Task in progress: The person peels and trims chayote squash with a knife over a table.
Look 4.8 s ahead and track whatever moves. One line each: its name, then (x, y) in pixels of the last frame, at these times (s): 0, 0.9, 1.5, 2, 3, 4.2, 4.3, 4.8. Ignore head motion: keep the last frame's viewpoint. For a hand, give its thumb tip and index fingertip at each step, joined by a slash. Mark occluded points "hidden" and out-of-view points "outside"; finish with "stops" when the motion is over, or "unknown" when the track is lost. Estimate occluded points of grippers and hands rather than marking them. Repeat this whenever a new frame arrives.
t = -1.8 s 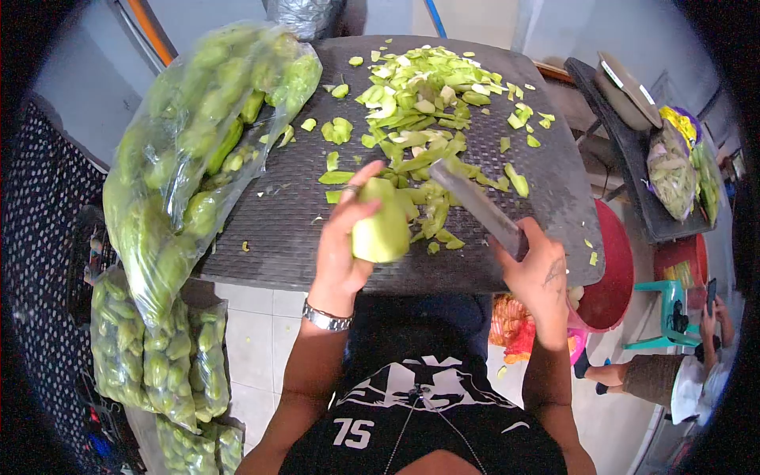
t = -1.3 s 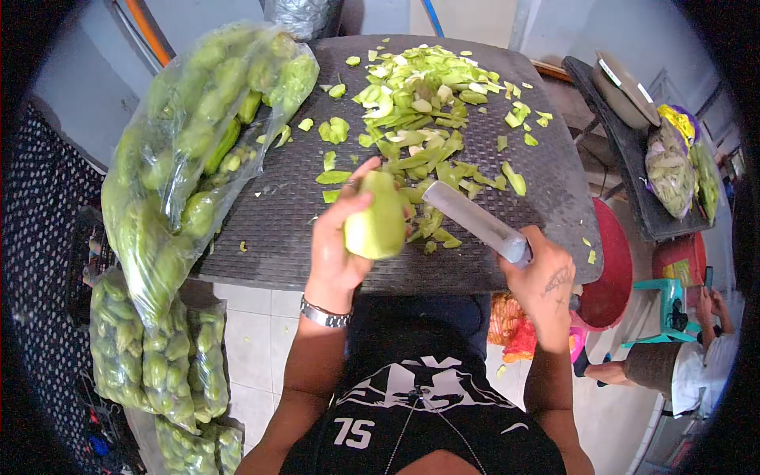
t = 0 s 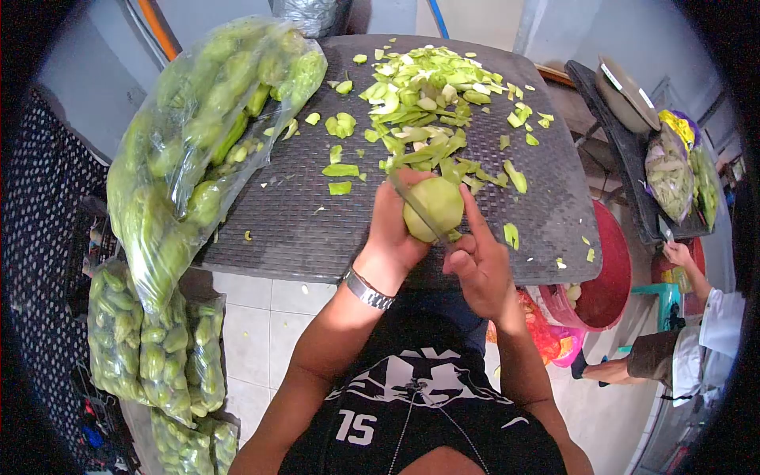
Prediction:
kitchen knife with black handle: (430, 222) (432, 233) (453, 233) (423, 230) (440, 233) (384, 190) (378, 186) (394, 199)
peeled chayote: (433, 209) (437, 228) (454, 233) (439, 225) (435, 222) (419, 189) (416, 186) (412, 191)
left hand: (414, 171)/(433, 172) (424, 190)/(434, 190) (427, 193)/(446, 186) (412, 178)/(437, 182) (361, 197)/(422, 170) (433, 171)/(425, 164) (430, 169)/(420, 161) (405, 169)/(407, 162)
right hand: (447, 253)/(469, 191) (455, 262)/(464, 203) (458, 258)/(465, 212) (448, 264)/(472, 206) (461, 255)/(453, 268) (425, 238)/(461, 209) (422, 234)/(457, 201) (424, 229)/(457, 172)

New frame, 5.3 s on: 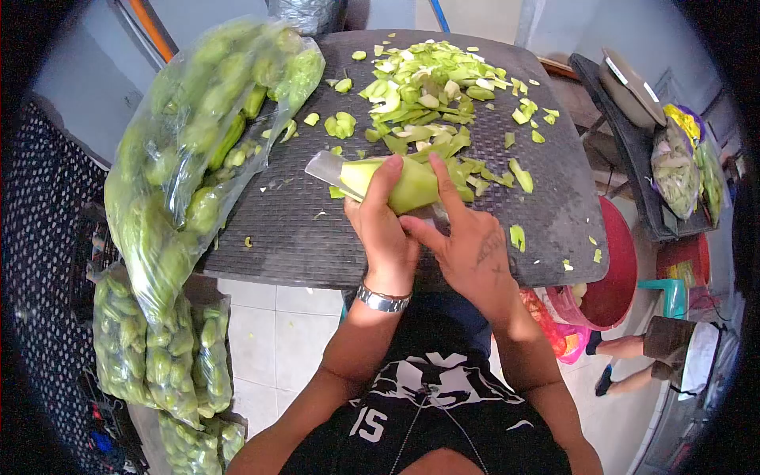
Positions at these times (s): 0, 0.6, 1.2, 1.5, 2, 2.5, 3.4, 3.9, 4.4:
kitchen knife with black handle: (380, 192) (403, 225) (419, 237) (424, 239) (394, 205) (390, 217) (425, 189) (498, 230) (470, 182)
peeled chayote: (398, 184) (409, 212) (427, 226) (429, 225) (413, 202) (419, 206) (431, 250) (407, 230) (427, 247)
left hand: (389, 160)/(390, 159) (350, 231)/(400, 176) (395, 220)/(427, 189) (392, 203)/(420, 188) (379, 190)/(390, 169) (433, 239)/(419, 167) (439, 237)/(430, 201) (415, 220)/(426, 200) (439, 263)/(439, 218)
right hand: (406, 226)/(441, 157) (430, 253)/(453, 177) (444, 271)/(472, 187) (447, 270)/(475, 191) (421, 237)/(457, 166) (442, 248)/(456, 168) (459, 223)/(458, 169) (486, 215)/(480, 220) (452, 242)/(451, 224)

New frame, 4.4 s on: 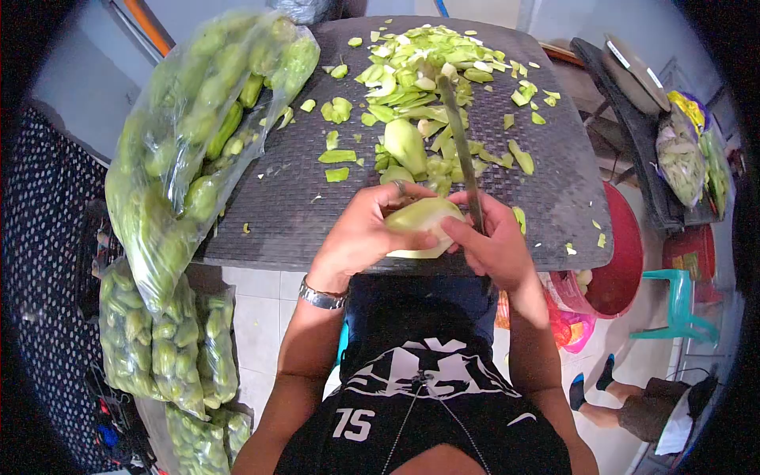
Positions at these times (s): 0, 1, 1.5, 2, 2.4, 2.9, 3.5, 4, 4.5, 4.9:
kitchen knife with black handle: (464, 160) (408, 231) (411, 212) (429, 165) (445, 165) (453, 194) (444, 235) (434, 247) (450, 239) (447, 241)
peeled chayote: (422, 227) (424, 249) (418, 241) (404, 232) (384, 216) (365, 188) (381, 185) (382, 180) (390, 180) (400, 180)
left hand: (434, 243)/(434, 198) (416, 237)/(428, 223) (438, 236)/(434, 228) (413, 232)/(399, 216) (389, 209)/(376, 186) (328, 159)/(372, 158) (344, 149)/(382, 155) (341, 140)/(392, 153) (347, 137)/(394, 149) (358, 138)/(407, 151)
right hand: (446, 221)/(446, 204) (445, 264)/(448, 196) (440, 237)/(447, 194) (448, 202)/(458, 172) (469, 182)/(466, 191) (463, 222)/(447, 227) (460, 277)/(464, 226) (458, 292)/(459, 243) (470, 286)/(474, 241) (462, 288)/(466, 240)

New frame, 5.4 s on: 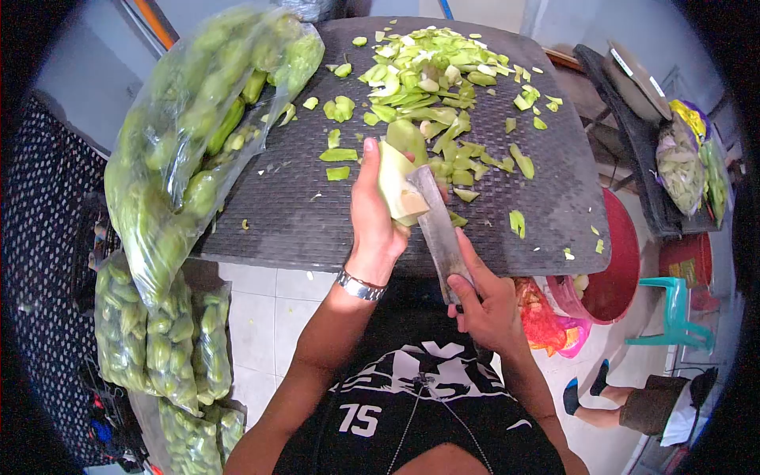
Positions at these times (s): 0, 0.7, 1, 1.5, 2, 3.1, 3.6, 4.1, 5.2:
kitchen knife with black handle: (442, 237) (431, 229) (430, 232) (415, 240) (421, 230) (438, 133) (448, 136) (610, 234) (467, 187)
peeled chayote: (400, 184) (380, 176) (378, 175) (375, 177) (376, 185) (405, 208) (416, 212) (587, 222) hidden
peeled chayote half: (406, 139) (406, 139) (406, 139) (406, 139) (406, 139) (406, 139) (406, 139) (407, 134) (370, 133)
left hand: (362, 140)/(413, 155) (334, 149)/(381, 148) (325, 151)/(375, 146) (314, 156)/(368, 148) (320, 167)/(368, 159) (376, 167)/(410, 163) (390, 177)/(424, 179) (460, 169)/(466, 141) (344, 106)/(389, 110)
right hand: (452, 281)/(458, 231) (446, 274)/(460, 231) (440, 273)/(462, 254) (436, 270)/(460, 268) (438, 260)/(466, 258) (426, 192)/(458, 187) (445, 181)/(465, 187) (600, 238)/(583, 233) (469, 237)/(465, 234)

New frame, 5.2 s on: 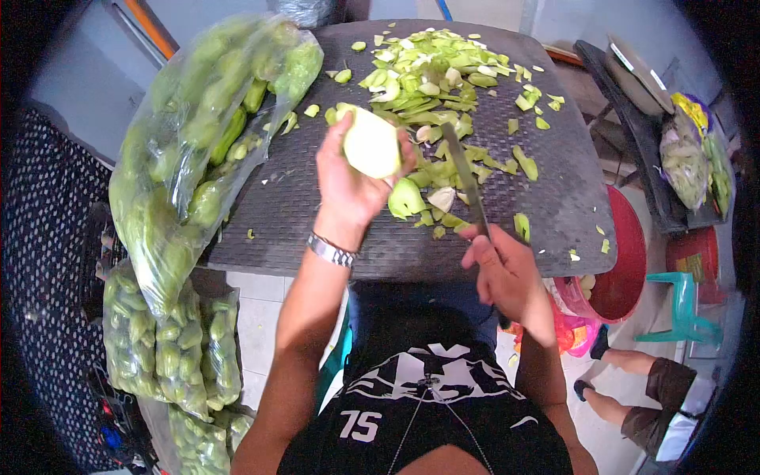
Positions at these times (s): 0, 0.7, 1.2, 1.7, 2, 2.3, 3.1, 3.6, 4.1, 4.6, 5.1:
kitchen knife with black handle: (469, 192) (418, 232) (411, 210) (496, 218) (457, 233) (454, 251) (474, 229) (425, 247) (424, 240) (427, 248) (417, 238)
peeled chayote half: (370, 142) (430, 192) (434, 200) (411, 201) (399, 195) (396, 193) (403, 189) (391, 183) (400, 197) (389, 188) (392, 193)
left hand: (343, 115)/(389, 118) (398, 164)/(434, 167) (402, 176)/(423, 174) (381, 170)/(418, 170) (367, 165)/(405, 164) (357, 162)/(396, 163) (364, 156)/(406, 156) (348, 159)/(390, 156) (352, 172)/(395, 168) (340, 166)/(385, 159) (352, 168)/(383, 167)
right hand: (472, 243)/(468, 240) (434, 265)/(476, 189) (442, 252)/(454, 194) (519, 207)/(474, 214) (472, 269)/(472, 241) (466, 289)/(471, 238) (475, 280)/(466, 238) (449, 296)/(441, 256) (453, 286)/(445, 249) (453, 297)/(446, 260) (441, 284)/(437, 245)

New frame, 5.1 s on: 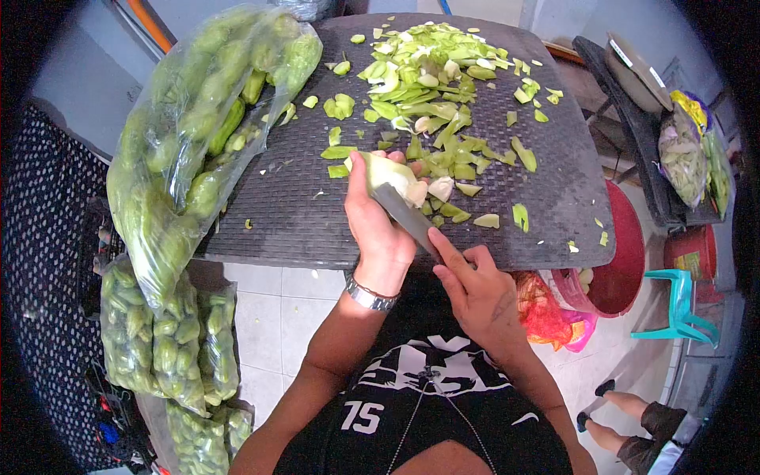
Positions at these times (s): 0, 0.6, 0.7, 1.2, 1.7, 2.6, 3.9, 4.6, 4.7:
kitchen knife with black handle: (416, 226) (472, 217) (465, 213) (453, 239) (448, 233) (470, 250) (491, 228) stops
peeled chayote half: (391, 180) (395, 175) (399, 173) (405, 170) (422, 181) (394, 165) hidden hidden hidden
left hand: (351, 155)/(382, 155) (368, 146)/(397, 147) (368, 143)/(396, 141) (371, 143)/(403, 139) (377, 160)/(423, 155) (351, 141)/(389, 133) (347, 130)/(345, 111) (204, 124)/(204, 101) (203, 127)/(203, 101)
right hand: (440, 272)/(436, 233) (486, 251)/(476, 246) (476, 245)/(468, 232) (469, 270)/(463, 243) (464, 261)/(450, 240) (488, 282)/(478, 264) (491, 246)/(487, 235) (494, 252)/(491, 241) (493, 252)/(490, 241)

